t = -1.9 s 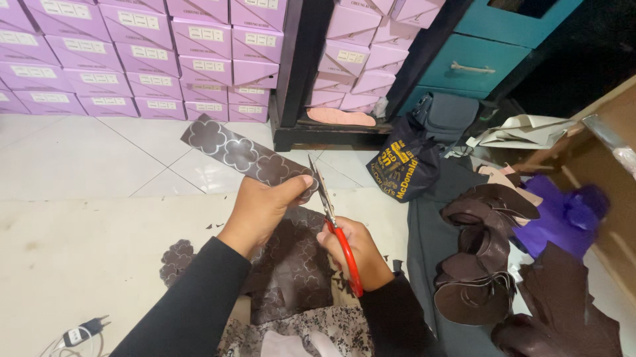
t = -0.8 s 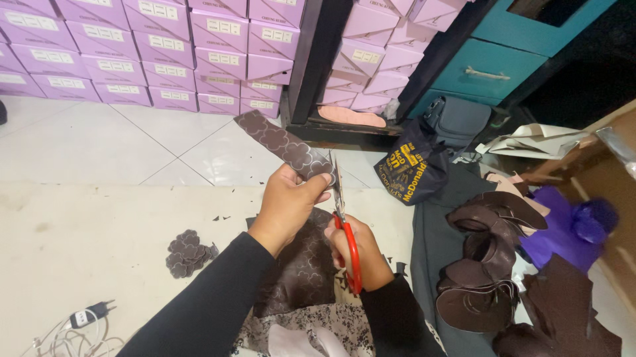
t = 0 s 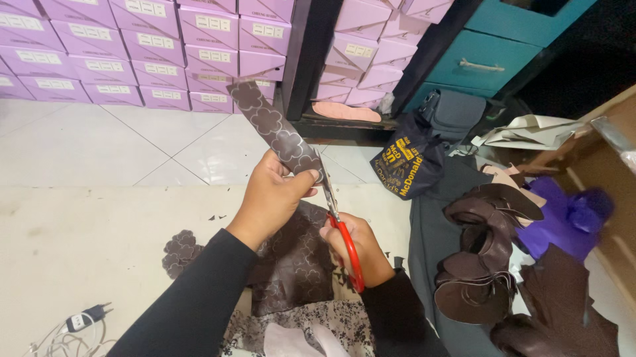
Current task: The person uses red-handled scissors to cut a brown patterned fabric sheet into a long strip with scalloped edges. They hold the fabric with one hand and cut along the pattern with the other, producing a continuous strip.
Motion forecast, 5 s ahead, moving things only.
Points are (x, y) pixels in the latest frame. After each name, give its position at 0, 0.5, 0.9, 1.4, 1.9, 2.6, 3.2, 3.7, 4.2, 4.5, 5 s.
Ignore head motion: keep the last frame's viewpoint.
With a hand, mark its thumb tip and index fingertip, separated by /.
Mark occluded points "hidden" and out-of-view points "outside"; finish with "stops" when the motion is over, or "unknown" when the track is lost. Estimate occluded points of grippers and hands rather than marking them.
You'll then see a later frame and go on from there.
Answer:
red-handled scissors: (336, 216) (333, 217) (334, 218) (334, 218) (337, 219) (343, 215) (340, 214) (335, 210) (334, 210) (373, 197) (397, 199)
brown flower-patterned fabric strip: (278, 133) (278, 138) (282, 136) (283, 141) (290, 151) (292, 152) (281, 155) (278, 166) (275, 159) (319, 180) (363, 191)
left hand: (313, 172)/(307, 157) (307, 175)/(299, 155) (312, 185)/(307, 160) (310, 186)/(306, 160) (315, 188)/(315, 175) (328, 185)/(323, 176) (322, 182)/(316, 178) (325, 181)/(324, 182) (316, 180)/(316, 181) (327, 226)/(338, 216) (327, 208)/(328, 211)
right hand: (324, 230)/(328, 239) (323, 232)/(329, 241) (323, 238)/(332, 242) (326, 239)/(334, 242) (328, 244)/(329, 241) (333, 239)/(334, 238) (329, 232)/(334, 236) (320, 226)/(323, 230) (323, 225)/(325, 234) (362, 198)/(348, 208) (365, 196)/(367, 195)

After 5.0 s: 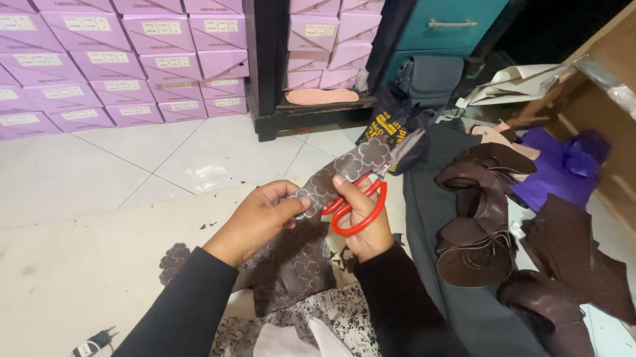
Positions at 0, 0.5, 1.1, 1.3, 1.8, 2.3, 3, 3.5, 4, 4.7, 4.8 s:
red-handled scissors: (376, 178) (303, 209) (310, 206) stops
brown flower-patterned fabric strip: (340, 177) (265, 162) (267, 146) (267, 134) (287, 133) (279, 137) (280, 130) (279, 138) (284, 144) (290, 153) (291, 152)
left hand: (306, 200)/(309, 203) (261, 160)/(263, 161) (266, 156)/(266, 157) (271, 157)/(269, 161) (280, 163)/(277, 166) (275, 163)/(274, 166) (275, 164)/(273, 166) (273, 164)/(272, 166) (275, 167)/(281, 166) (277, 169)/(284, 172) (276, 169)/(283, 172)
right hand: (342, 181)/(344, 180) (292, 215)/(296, 236) (306, 209)/(303, 235) (304, 214)/(310, 233) (306, 214)/(306, 232) (296, 216)/(298, 228) (297, 212)/(300, 230) (301, 213)/(303, 232) stops

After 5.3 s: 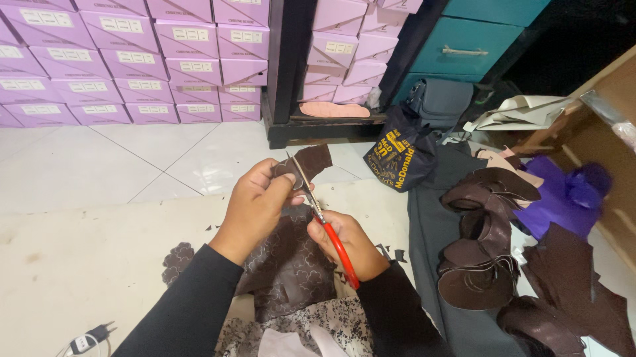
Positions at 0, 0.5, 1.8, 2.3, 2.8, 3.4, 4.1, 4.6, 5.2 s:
brown flower-patterned fabric strip: (306, 165) (310, 168) (305, 168) (309, 165) (310, 169) (303, 169) (310, 153) (301, 140) (293, 147)
left hand: (291, 176)/(300, 176) (296, 179)/(301, 184) (299, 181)/(293, 174) (302, 183)/(297, 177) (304, 186)/(301, 179) (298, 193)/(299, 182) (304, 189)/(299, 182) stops
right hand: (310, 224)/(314, 239) (314, 224)/(313, 238) (325, 218)/(318, 236) (325, 218)/(316, 236) (322, 222)/(320, 238) (316, 230)/(320, 240) (323, 222)/(322, 236) (326, 220)/(319, 237) (314, 213)/(313, 232)

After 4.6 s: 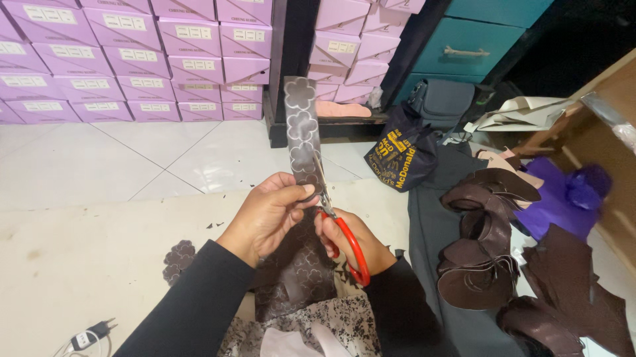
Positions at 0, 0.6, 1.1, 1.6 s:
brown flower-patterned fabric strip: (303, 139) (295, 146) (293, 148) (303, 144)
left hand: (306, 186)/(298, 185) (306, 183)/(299, 181) (297, 183)/(290, 182) (298, 179)/(289, 174)
right hand: (328, 218)/(320, 236) (316, 212)/(315, 230) (314, 216)/(321, 236) (315, 218)/(320, 236)

